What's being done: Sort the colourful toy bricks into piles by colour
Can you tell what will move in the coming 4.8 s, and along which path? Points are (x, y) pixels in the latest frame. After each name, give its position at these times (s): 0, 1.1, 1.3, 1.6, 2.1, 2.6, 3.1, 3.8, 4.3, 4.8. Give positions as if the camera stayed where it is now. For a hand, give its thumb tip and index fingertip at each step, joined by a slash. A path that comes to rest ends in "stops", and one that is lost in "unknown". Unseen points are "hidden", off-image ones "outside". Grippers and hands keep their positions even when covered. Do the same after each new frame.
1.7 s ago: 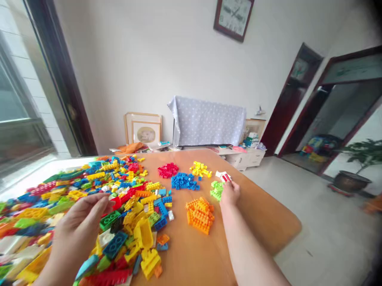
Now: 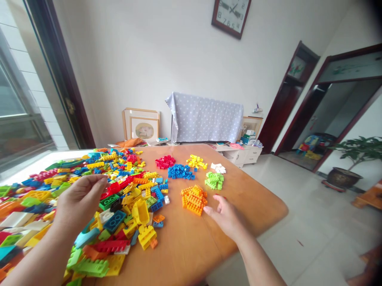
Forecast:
small red brick: hidden hidden hidden hidden hidden hidden hidden (153, 195) (155, 193) (210, 192)
left hand: (108, 181)/(107, 180) (109, 183)/(106, 181) (112, 184)/(111, 184) (109, 184)/(109, 185) (89, 188)/(92, 183) (88, 190)/(92, 186) (93, 188)/(94, 186) (97, 185)/(96, 185) stops
right hand: (207, 207)/(213, 198) (198, 213)/(206, 198) (200, 212)/(206, 205) (181, 214)/(183, 222) (159, 210)/(156, 215) (160, 196)/(156, 199) (151, 198)/(156, 197) (155, 198)/(155, 197) (161, 195)/(158, 193) (212, 196)/(211, 193)

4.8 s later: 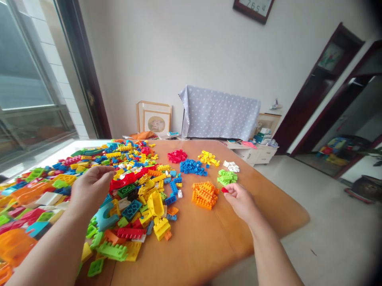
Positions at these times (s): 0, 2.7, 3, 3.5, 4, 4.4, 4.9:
small red brick: (224, 191) (232, 200) stops
bunch of orange bricks: (205, 195) (205, 195) (203, 195) (198, 189) (199, 190) (203, 193) (203, 193)
left hand: (117, 174)/(115, 172) (118, 174)/(116, 174) (118, 174)/(116, 173) (118, 175)/(116, 173) (118, 173)/(117, 173) (118, 175)/(119, 174) (130, 183)/(134, 183)
right hand: (226, 195)/(225, 192) (225, 196)/(227, 186) (199, 207)/(204, 182) (194, 196)/(197, 179) (195, 195)/(198, 178) (171, 208)/(165, 204) (157, 195)/(149, 193)

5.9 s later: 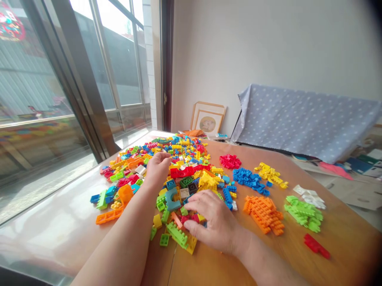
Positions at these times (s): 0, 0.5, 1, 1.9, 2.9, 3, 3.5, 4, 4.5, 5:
small lime green brick: hidden hidden hidden (194, 194) hidden hidden (192, 181) hidden hidden hidden
small lime green brick: hidden hidden hidden hidden (156, 203) (157, 203) (184, 170) hidden hidden hidden
left hand: (172, 159)/(171, 157) (169, 159)/(170, 157) (170, 158)/(170, 156) (165, 157)/(165, 155) (161, 156)/(159, 154) (160, 155)/(159, 153) (180, 165)/(184, 161) (179, 160)/(179, 158) (168, 155)/(168, 156) (172, 156)/(174, 153)
right hand: (189, 221)/(185, 209) (195, 206)/(187, 205) (191, 210)/(189, 206) (194, 194)/(190, 196) (156, 210)/(166, 206) (158, 208)/(166, 206) (187, 171)/(189, 175) (185, 187)/(182, 182) (163, 252)/(164, 239) (165, 239)/(165, 233)

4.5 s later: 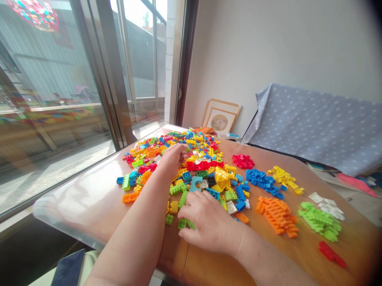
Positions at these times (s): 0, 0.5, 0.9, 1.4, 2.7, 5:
square lime green brick: (182, 225) (181, 219) (224, 199) hidden (251, 179) hidden
left hand: (188, 147)/(187, 148) (192, 148)/(193, 146) (188, 148)/(187, 147) (182, 160)/(182, 158) (261, 183)/(253, 175) (252, 182)/(243, 176)
right hand: (182, 233)/(183, 223) (184, 222)/(183, 218) (228, 190)/(218, 186) (173, 230)/(173, 223) (257, 187)/(254, 181) (341, 224)/(337, 211)

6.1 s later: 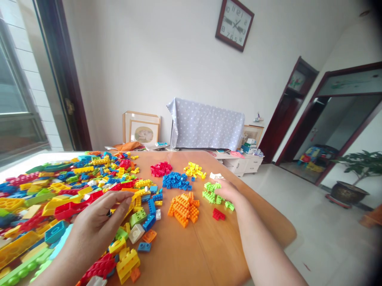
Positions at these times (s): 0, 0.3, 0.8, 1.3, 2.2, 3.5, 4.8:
bunch of lime green bricks: (213, 192) (212, 191) (211, 187) (188, 177) (102, 188) (105, 208) (105, 208)
small lime green brick: hidden hidden hidden hidden hidden (92, 182) (231, 178)
left hand: (134, 203)/(133, 199) (134, 204)/(133, 199) (132, 204)/(131, 199) (130, 200)/(131, 198) (90, 194)/(89, 185) (74, 186)/(81, 185) (79, 192)/(80, 186)
right hand: (217, 192)/(213, 182) (215, 192)/(212, 184) (215, 188)/(215, 184) (191, 179)/(193, 175) (99, 196)/(106, 184) (86, 188)/(94, 181) (230, 178)/(231, 178)

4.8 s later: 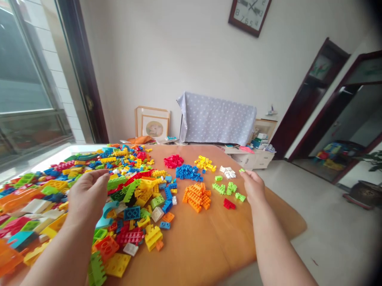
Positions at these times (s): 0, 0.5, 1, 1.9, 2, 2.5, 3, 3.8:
bunch of lime green bricks: (131, 190) (131, 190) (131, 190) (131, 190) (131, 190) (131, 190) (112, 183) (105, 182)
long lime green brick: (218, 188) (218, 188) (218, 186) (165, 192) (152, 186) hidden hidden hidden

